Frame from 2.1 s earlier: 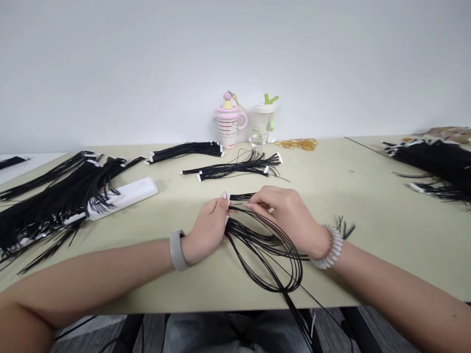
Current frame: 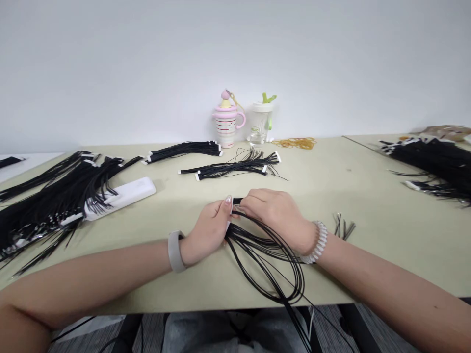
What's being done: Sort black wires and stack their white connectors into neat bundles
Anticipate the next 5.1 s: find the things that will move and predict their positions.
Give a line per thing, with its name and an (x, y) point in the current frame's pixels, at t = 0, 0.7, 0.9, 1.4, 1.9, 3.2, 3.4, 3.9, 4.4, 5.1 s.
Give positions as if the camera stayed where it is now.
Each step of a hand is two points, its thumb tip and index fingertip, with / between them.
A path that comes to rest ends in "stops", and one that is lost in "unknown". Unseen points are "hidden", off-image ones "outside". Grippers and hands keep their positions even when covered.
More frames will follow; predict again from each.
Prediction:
black wire harness with white connectors: (261, 243) (257, 230) (256, 230) (257, 234) (259, 235) (257, 233) (257, 234) (258, 237) stops
left hand: (237, 201)/(236, 219) (229, 194)/(230, 210) (225, 194)/(227, 209) (231, 194)/(232, 210) (228, 193)/(233, 208) (230, 195)/(233, 210) (231, 195)/(232, 210) (233, 197)/(234, 212) stops
right hand: (243, 210)/(248, 213) (276, 197)/(295, 198) (284, 227)/(307, 229) (242, 222)/(243, 230) (240, 222)/(236, 233) (254, 198)/(255, 204) (250, 205)/(250, 210) (249, 205)/(246, 210) stops

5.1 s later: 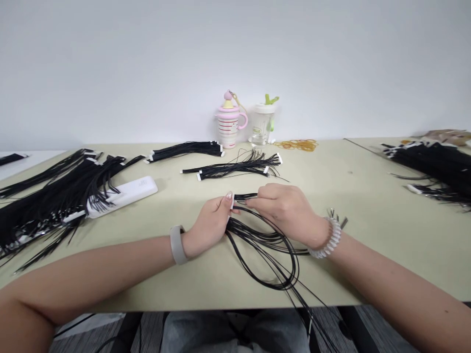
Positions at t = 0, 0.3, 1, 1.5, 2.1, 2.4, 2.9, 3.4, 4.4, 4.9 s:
black wire harness with white connectors: (259, 238) (260, 238) (260, 244) (260, 245) (260, 245) (260, 245) (258, 223) (259, 234) (259, 228) (260, 232)
left hand: (236, 197)/(235, 215) (235, 197)/(235, 215) (236, 201)/(233, 220) (239, 199)/(238, 219) (238, 200)/(237, 222) (238, 200)/(237, 221) (226, 189)/(229, 205) (228, 194)/(234, 207) (229, 193)/(231, 209) (230, 194)/(232, 210)
right hand: (253, 206)/(246, 207) (253, 206)/(247, 205) (247, 210)/(257, 214) (249, 210)/(254, 215) (249, 209)/(253, 214) (249, 208)/(250, 212) (268, 223)/(291, 232) (241, 225)/(249, 236) (282, 187)/(281, 191) (283, 169)/(279, 168)

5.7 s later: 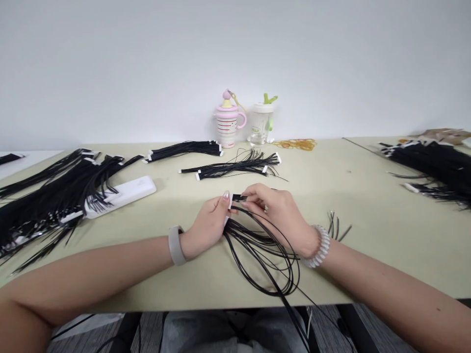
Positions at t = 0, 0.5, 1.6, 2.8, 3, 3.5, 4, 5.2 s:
black wire harness with white connectors: (259, 240) (258, 242) (260, 243) (258, 232) (259, 232) (259, 229) (259, 231) (259, 240)
right hand: (249, 203)/(244, 201) (246, 206)/(249, 209) (245, 211)/(246, 212) (240, 225)/(244, 230) (241, 224)/(246, 231) (295, 170)/(291, 171) (265, 189)/(263, 177) (249, 205)/(258, 216)

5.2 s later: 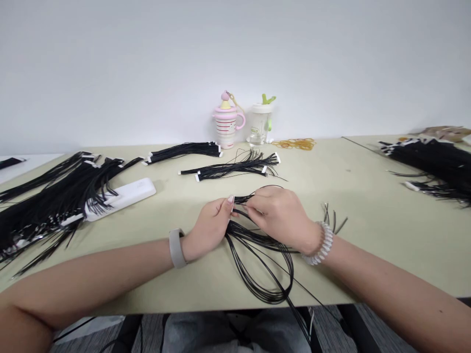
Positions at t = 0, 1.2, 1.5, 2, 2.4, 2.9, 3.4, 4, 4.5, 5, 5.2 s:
black wire harness with white connectors: (259, 241) (259, 244) (258, 233) (257, 233) (259, 232) (259, 231) (260, 228) (259, 227) (258, 232) (258, 237) (258, 236)
left hand: (236, 198)/(232, 217) (237, 200)/(236, 219) (231, 194)/(230, 211) (229, 193)/(229, 210) (225, 195)/(230, 211) (223, 196)/(231, 209) (228, 193)/(230, 208) (230, 194)/(229, 211) (230, 196)/(231, 212) stops
right hand: (248, 206)/(258, 216) (247, 212)/(251, 213) (260, 210)/(278, 203) (242, 228)/(256, 241) (241, 229)/(240, 230) (240, 231)/(241, 234) (242, 225)/(245, 229) (299, 164)/(294, 163) (259, 193)/(260, 200) (251, 206)/(250, 210) (251, 206)/(249, 208)

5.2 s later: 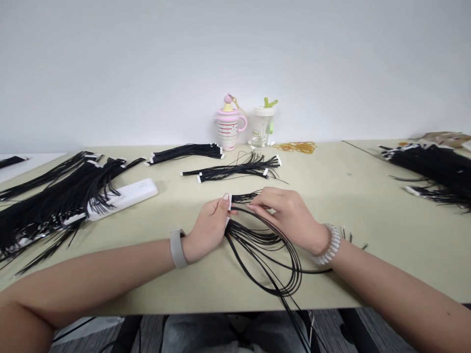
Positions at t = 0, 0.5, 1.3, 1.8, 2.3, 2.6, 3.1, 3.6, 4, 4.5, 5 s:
black wire harness with white connectors: (260, 238) (260, 239) (258, 233) (260, 237) (262, 237) (262, 235) (261, 236) (260, 241) (260, 244) (257, 227) (259, 236)
right hand: (253, 208)/(251, 210) (253, 209)/(250, 210) (258, 213)/(276, 202) (242, 229)/(253, 244) (270, 218)/(275, 230) (304, 159)/(304, 147) (269, 187)/(269, 191) (250, 202)/(256, 213) (247, 206)/(251, 217) (263, 209)/(282, 199) (244, 230)/(259, 245)

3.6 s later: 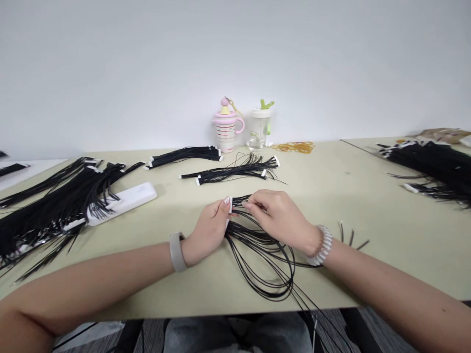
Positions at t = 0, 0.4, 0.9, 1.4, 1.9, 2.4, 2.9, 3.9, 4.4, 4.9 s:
black wire harness with white connectors: (259, 242) (258, 245) (256, 229) (258, 237) (259, 236) (259, 235) (259, 236) (260, 235) (259, 241) (259, 244)
right hand: (249, 204)/(255, 214) (245, 208)/(249, 218) (261, 211)/(280, 199) (243, 232)/(258, 246) (242, 229)/(244, 233) (244, 229)/(249, 234) (242, 232)/(247, 238) (319, 148)/(316, 137) (247, 207)/(253, 215) (243, 211)/(247, 218)

